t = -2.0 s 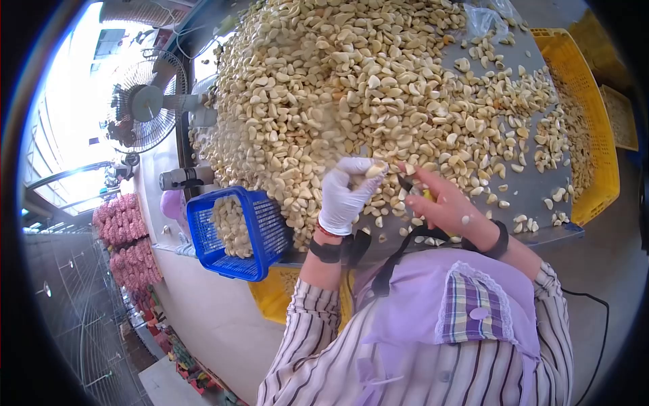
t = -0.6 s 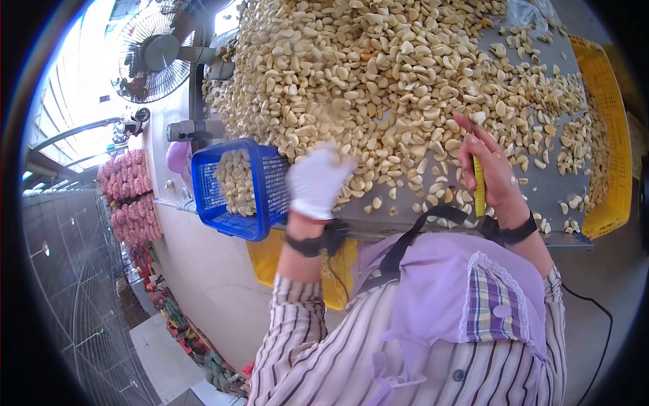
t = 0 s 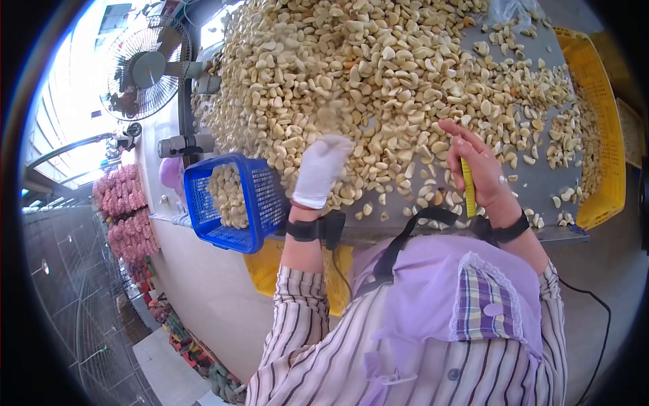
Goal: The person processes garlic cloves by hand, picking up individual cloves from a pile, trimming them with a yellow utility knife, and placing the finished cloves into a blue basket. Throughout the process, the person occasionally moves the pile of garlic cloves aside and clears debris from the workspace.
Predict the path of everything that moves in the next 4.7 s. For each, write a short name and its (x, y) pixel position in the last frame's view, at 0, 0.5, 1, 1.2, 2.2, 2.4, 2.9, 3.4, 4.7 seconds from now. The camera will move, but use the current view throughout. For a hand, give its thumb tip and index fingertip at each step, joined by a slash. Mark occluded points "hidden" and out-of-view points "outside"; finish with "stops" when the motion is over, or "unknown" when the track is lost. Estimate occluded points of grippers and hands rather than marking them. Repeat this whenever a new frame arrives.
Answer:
yellow utility knife: (467, 178) (462, 187) (458, 196) (453, 187) (449, 201) (459, 186) (464, 183) (462, 181) (467, 179)
left hand: (346, 147)/(347, 142) (358, 163)/(348, 150) (384, 146)/(386, 134) (404, 168)/(400, 151) (403, 181)/(401, 170) (313, 153)/(321, 144) (373, 179)/(370, 172) (372, 182)/(361, 175) (429, 174)/(421, 164)
right hand: (457, 138)/(443, 125) (452, 143)/(441, 127) (440, 164)/(437, 135) (436, 175)/(430, 143) (425, 181)/(411, 151) (447, 152)/(435, 134) (450, 148)/(438, 134) (449, 148)/(437, 137) (455, 142)/(443, 133)

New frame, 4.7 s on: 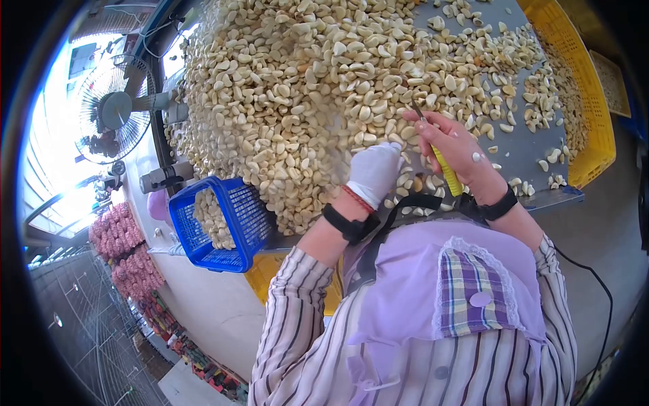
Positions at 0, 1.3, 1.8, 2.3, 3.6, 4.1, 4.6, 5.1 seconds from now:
yellow utility knife: (440, 160) (421, 162) (446, 155) (446, 166) (434, 155) (435, 157) (424, 165) (446, 169)
handful of garlic cloves: hidden hidden hidden hidden (390, 138) (379, 144) (379, 148) (373, 143)
left hand: (403, 162)/(393, 154) (392, 157)/(387, 145) (361, 115)/(349, 108) (321, 112)/(335, 118) (396, 142)/(388, 126) (373, 129)/(382, 111) (385, 157)/(386, 140) (392, 150)/(389, 138)
right hand: (420, 125)/(407, 118) (412, 165)/(392, 137) (434, 117)/(422, 107) (425, 133)/(415, 108) (414, 158)/(401, 118) (418, 149)/(411, 113) (408, 174)/(400, 126) (426, 142)/(417, 112)

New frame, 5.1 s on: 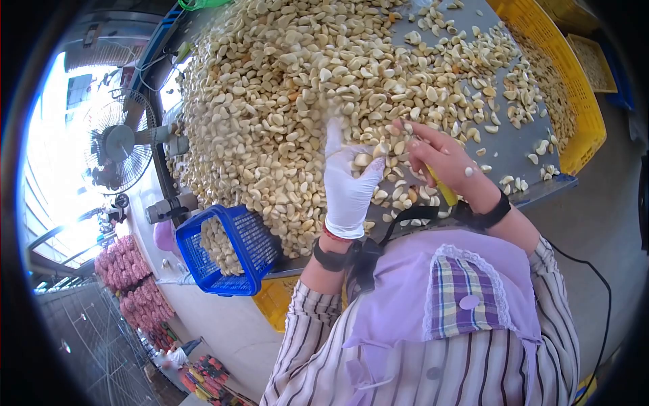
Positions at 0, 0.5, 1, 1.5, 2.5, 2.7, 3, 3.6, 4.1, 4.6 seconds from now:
yellow utility knife: (434, 177) (419, 185) (471, 149) (479, 153) (555, 133) (548, 140) (553, 149) (554, 155) (520, 159) (565, 158)
left hand: (381, 165)/(377, 154) (384, 170)/(374, 154) (197, 231)/(173, 225) (388, 190)/(384, 189) (484, 132)/(483, 122) (442, 94)/(429, 81) (423, 98)/(402, 103) (453, 149)/(439, 138) (448, 154)/(443, 142) (463, 133)/(454, 121)
right hand: (412, 153)/(400, 127) (400, 175)/(385, 147) (465, 105)/(449, 91) (476, 108)/(458, 101) (572, 97)/(551, 82) (567, 107)/(549, 92) (571, 113)/(554, 100) (572, 123)/(554, 111) (528, 118)/(511, 109) (579, 123)/(566, 111)

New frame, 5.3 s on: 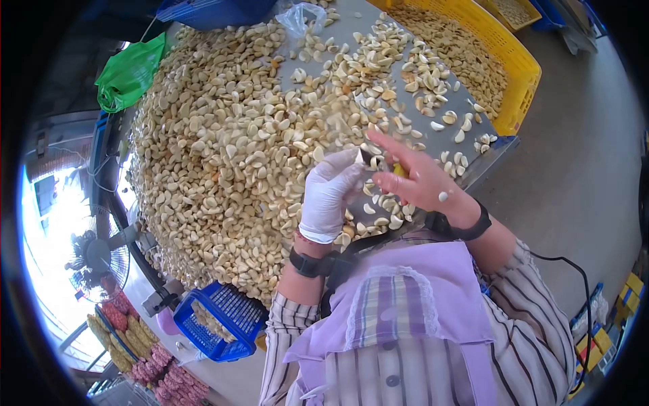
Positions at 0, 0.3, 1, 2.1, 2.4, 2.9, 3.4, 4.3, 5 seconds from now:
yellow utility knife: (398, 170) (409, 180) (542, 174) (518, 171) (533, 185) (532, 186) (480, 184) (379, 176) (338, 192)
garlic clove: (360, 158) (384, 164) hidden hidden hidden hidden hidden hidden hidden
garlic clove: hidden hidden (449, 118) (449, 118) (449, 118) (434, 122) (411, 130) hidden (320, 198)
left hand: (356, 167)/(356, 151) (371, 174)/(374, 164) (436, 134)/(438, 122) (443, 119)/(452, 119) (463, 146)/(455, 135) (465, 132)/(470, 118) (414, 139)/(419, 117) (327, 155)/(315, 149) (299, 187)/(307, 184)
right hand: (380, 172)/(374, 125) (390, 189)/(378, 146) (563, 141)/(549, 122) (524, 134)/(510, 117) (549, 148)/(536, 131) (547, 151)/(533, 135) (477, 146)/(462, 127) (352, 137)/(344, 137) (324, 207)/(307, 163)

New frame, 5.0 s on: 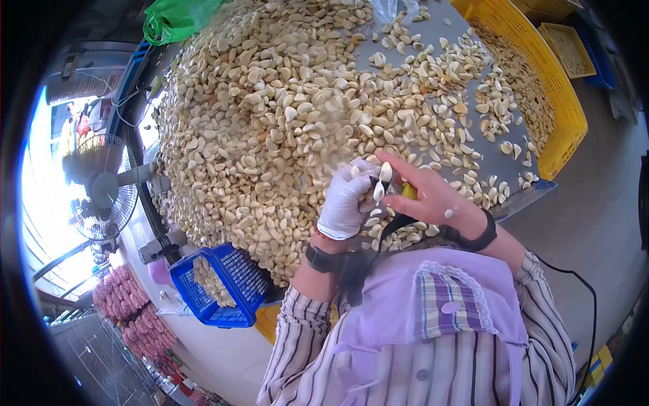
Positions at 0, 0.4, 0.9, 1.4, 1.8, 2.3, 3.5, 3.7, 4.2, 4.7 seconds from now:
yellow utility knife: (408, 190) (393, 194) (425, 180) (418, 185) (460, 162) (436, 167) (393, 206) (408, 192) (454, 159) (458, 172)
left hand: (370, 174)/(377, 173) (356, 190)/(356, 187) (178, 287)/(174, 285) (376, 194)/(362, 177) (329, 185)/(311, 174) (292, 196)/(287, 188) (321, 185)/(320, 182) (314, 173)/(297, 170) (354, 186)/(353, 170) (371, 171)/(376, 173)
right hand: (390, 201)/(383, 152) (381, 202)/(364, 169) (410, 137)/(397, 123) (403, 144)/(391, 133) (461, 118)/(445, 109) (429, 123)/(413, 121) (370, 186)/(362, 168) (390, 158)/(380, 147) (453, 116)/(436, 111) (457, 127)/(439, 122)

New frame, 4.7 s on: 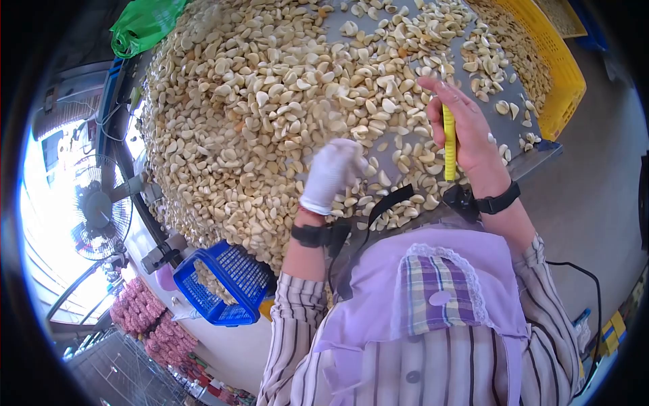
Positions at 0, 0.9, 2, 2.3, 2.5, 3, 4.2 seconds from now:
yellow utility knife: (449, 137) (385, 160) (422, 159) (422, 163) (413, 172) (403, 192) (418, 150)
garlic clove: hidden hidden hidden hidden (314, 132) (352, 148) hidden
left hand: (353, 146)/(360, 147) (334, 175)/(344, 178) (264, 101)/(256, 101) (289, 115)/(288, 114) (305, 134)/(305, 128) (351, 156)/(348, 156) (264, 89)/(260, 83)
right hand: (442, 86)/(421, 84) (372, 173)/(354, 137) (401, 115)/(385, 105) (396, 118)/(384, 109) (384, 129)/(371, 112) (367, 159)/(350, 128) (395, 106)/(377, 104)

